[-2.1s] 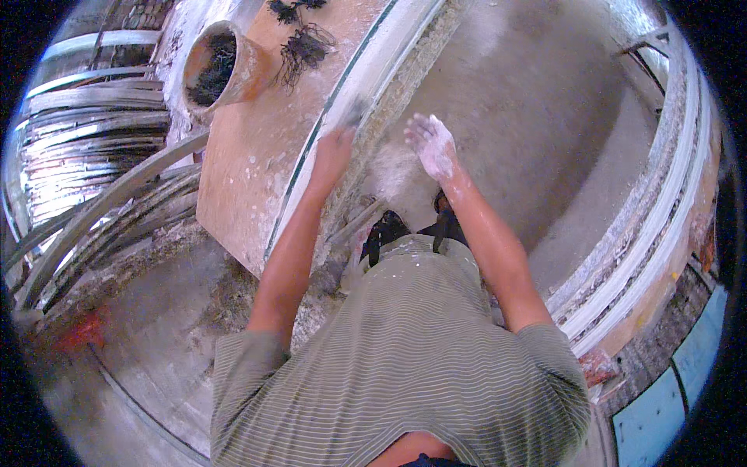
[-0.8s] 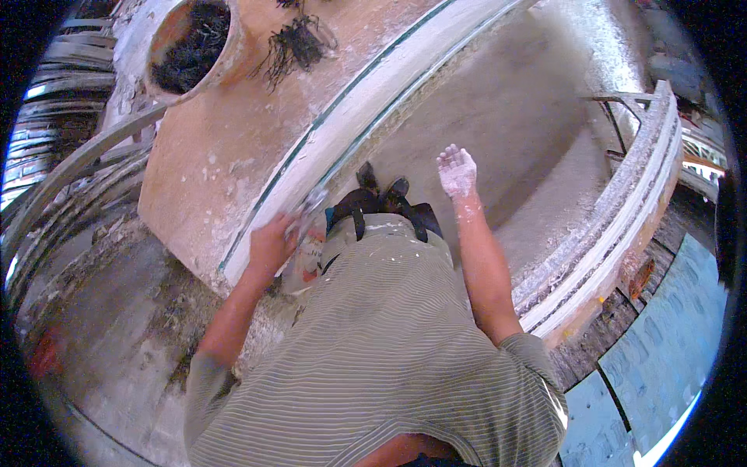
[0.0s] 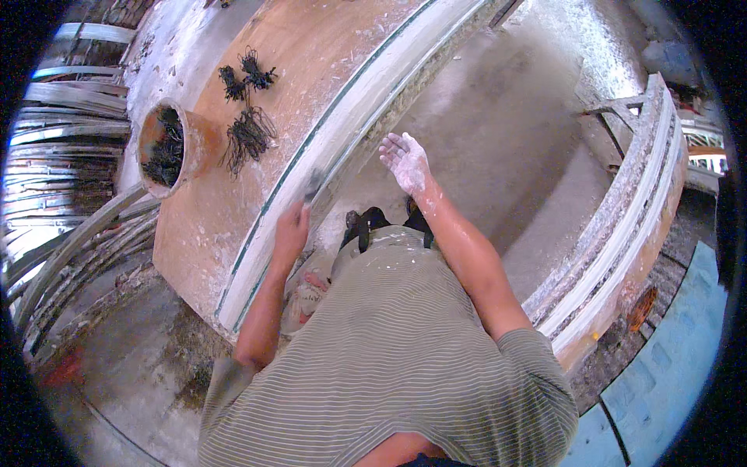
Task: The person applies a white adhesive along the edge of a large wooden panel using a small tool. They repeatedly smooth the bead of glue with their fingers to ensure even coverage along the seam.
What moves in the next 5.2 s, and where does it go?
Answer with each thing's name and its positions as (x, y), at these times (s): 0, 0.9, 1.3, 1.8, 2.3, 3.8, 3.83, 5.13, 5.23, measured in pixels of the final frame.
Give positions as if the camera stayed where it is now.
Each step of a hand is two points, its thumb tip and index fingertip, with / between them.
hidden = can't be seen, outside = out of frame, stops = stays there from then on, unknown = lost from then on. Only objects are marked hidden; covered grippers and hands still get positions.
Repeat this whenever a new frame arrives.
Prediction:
small metal scraper: (312, 188) (400, 68) (378, 96) (330, 162) (267, 234) (320, 187) (326, 180) (388, 88) (396, 81)
left hand: (307, 209)/(303, 201) (397, 80)/(388, 84) (376, 108)/(371, 115) (325, 181)/(321, 181) (267, 255)/(265, 245) (309, 208)/(307, 195) (316, 198)/(315, 185) (390, 98)/(381, 101) (395, 90)/(386, 92)
right hand: (406, 134)/(390, 136) (441, 98)/(428, 97) (461, 120)/(450, 118) (458, 126)/(448, 125) (386, 160)/(399, 145) (452, 161)/(446, 157) (451, 159)/(445, 155) (464, 55)/(448, 56) (466, 54)/(449, 55)

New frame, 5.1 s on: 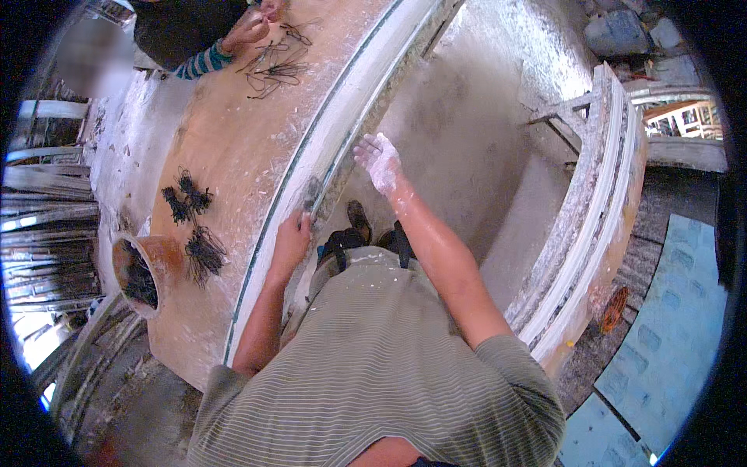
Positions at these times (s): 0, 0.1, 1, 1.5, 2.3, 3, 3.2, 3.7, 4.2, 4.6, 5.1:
small metal scraper: (310, 196) (315, 188) (421, 4) outside outside outside outside outside outside (431, 2) outside
left hand: (313, 209)/(308, 208) (315, 202)/(309, 199) (420, 15)/(412, 21) outside outside outside outside outside (485, 3)/(479, 6) (458, 6)/(453, 12) (473, 28)/(461, 36)
right hand: (381, 133)/(365, 136) (383, 131)/(368, 134) (438, 57)/(428, 56) (506, 62)/(497, 59) (534, 2)/(534, 3) outside outside outside outside outside/(440, 0) outside

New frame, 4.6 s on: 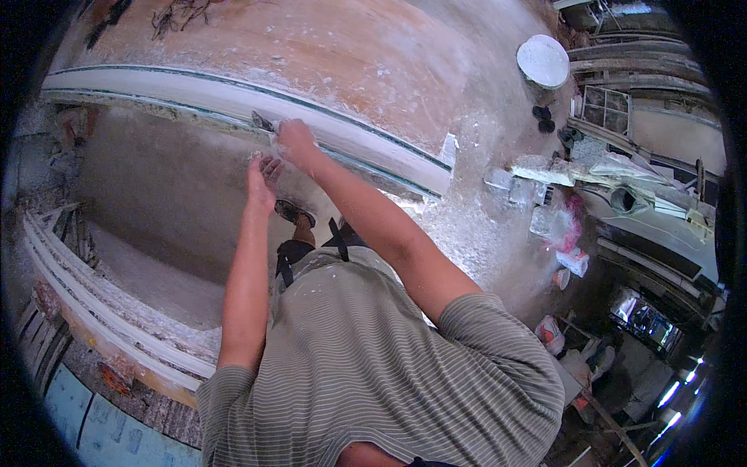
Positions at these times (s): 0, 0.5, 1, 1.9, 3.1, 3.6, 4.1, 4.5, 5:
small metal scraper: (265, 123) (355, 156) (265, 107) (204, 110) (188, 103) (119, 99) (90, 89) (62, 88) (51, 92)
left hand: (259, 154)/(267, 154) (227, 175)/(236, 168) (187, 215)/(194, 203) (141, 172)/(150, 165) (112, 189)/(119, 183) (84, 130)/(92, 125) (70, 147)/(77, 143) (54, 174)/(59, 169) (43, 146)/(48, 143)
right hand: (281, 143)/(283, 136) (376, 164)/(365, 150) (275, 115)/(271, 105) (217, 109)/(211, 105) (193, 105)/(189, 96) (126, 96)/(124, 93) (91, 91)/(94, 87) (63, 88)/(64, 87) (52, 93)/(55, 90)

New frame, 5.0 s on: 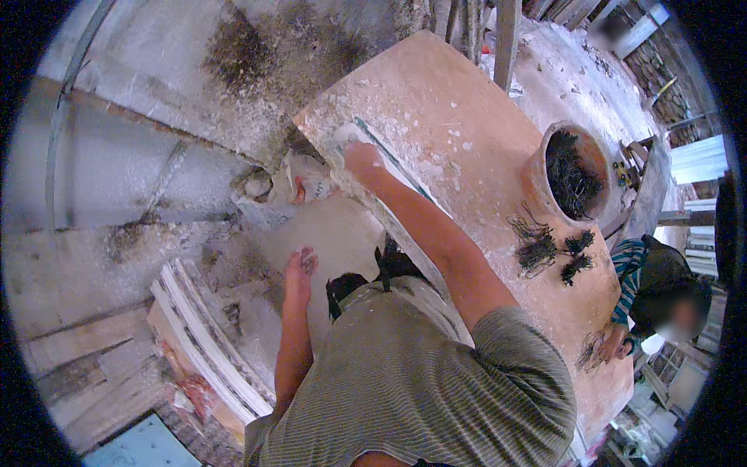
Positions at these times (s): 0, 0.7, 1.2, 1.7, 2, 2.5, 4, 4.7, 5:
small metal scraper: (338, 148) (406, 129) stops
long white plaster molding strip: (423, 259) (423, 259) (423, 259) (423, 259) (496, 294) (498, 299) (524, 335) (534, 348) (539, 352)
left hand: (299, 255)/(305, 250) (333, 140)/(332, 139) (324, 135)/(330, 139) (314, 127)/(323, 130) (320, 124)/(326, 128) (320, 124)/(317, 133) (398, 176)/(397, 178) (445, 212)/(434, 206) (429, 197)/(424, 200)
right hand: (347, 162)/(350, 156) (435, 185)/(444, 176) (428, 233)/(438, 231) (464, 254)/(475, 260) (464, 242)/(470, 240) (460, 257)/(475, 265) (495, 300)/(483, 292) (517, 324)/(497, 327) (564, 389)/(557, 392)

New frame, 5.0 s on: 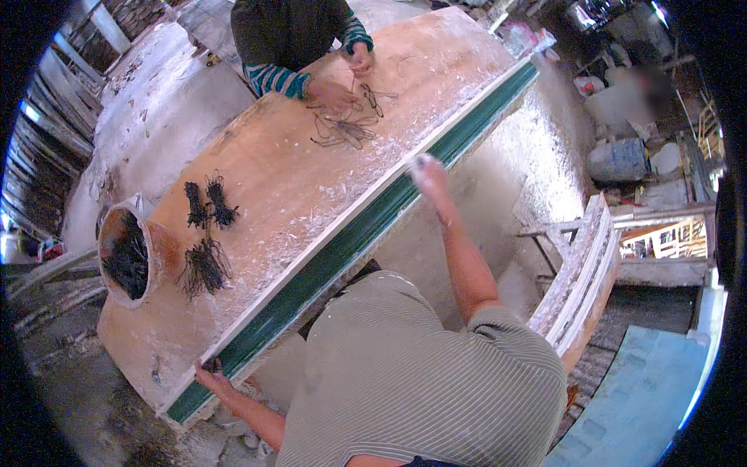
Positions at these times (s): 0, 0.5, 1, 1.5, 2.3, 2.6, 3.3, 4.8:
small metal scraper: (156, 369) (156, 369) (156, 369) (156, 369) (156, 369) (156, 369) (143, 396) (163, 404)
long white plaster molding strip: (338, 223) (344, 226) (322, 270) (309, 250) (282, 274) stops
left hand: (196, 359)/(200, 361) (203, 366)/(205, 365) (211, 375)/(208, 378) (206, 353)/(206, 363) (221, 367)/(205, 378) (212, 372)/(193, 372) (198, 398)/(179, 400) (212, 398)/(193, 395)
right hand: (402, 166)/(410, 170) (442, 132)/(444, 144) (458, 134)/(458, 140) (428, 126)/(435, 125) (254, 252)/(240, 250) (188, 334)/(174, 330) (152, 386)/(146, 385) (179, 403)/(175, 397)

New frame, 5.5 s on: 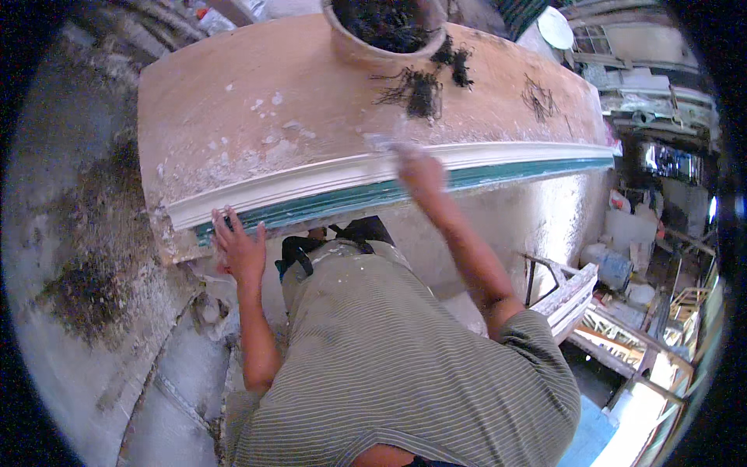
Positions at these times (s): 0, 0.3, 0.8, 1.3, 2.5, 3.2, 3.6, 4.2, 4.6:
small metal scraper: (385, 145) (352, 158) (383, 152) (493, 131) (579, 142) (589, 145) (598, 142) (611, 151) (614, 161)
left hand: (258, 226)/(226, 207) (252, 219)/(221, 202) (303, 192)/(263, 185) (294, 180)/(259, 180) (535, 147)/(530, 127) (537, 154)/(525, 139) (531, 139)/(513, 137) (550, 141)/(536, 146) (569, 173)/(562, 172)
right hand: (403, 165)/(398, 152) (364, 174)/(364, 172) (401, 165)/(402, 165) (493, 145)/(490, 143) (573, 147)/(571, 147) (584, 144)/(582, 144) (595, 146)/(592, 146) (608, 155)/(607, 154) (612, 162)/(609, 159)

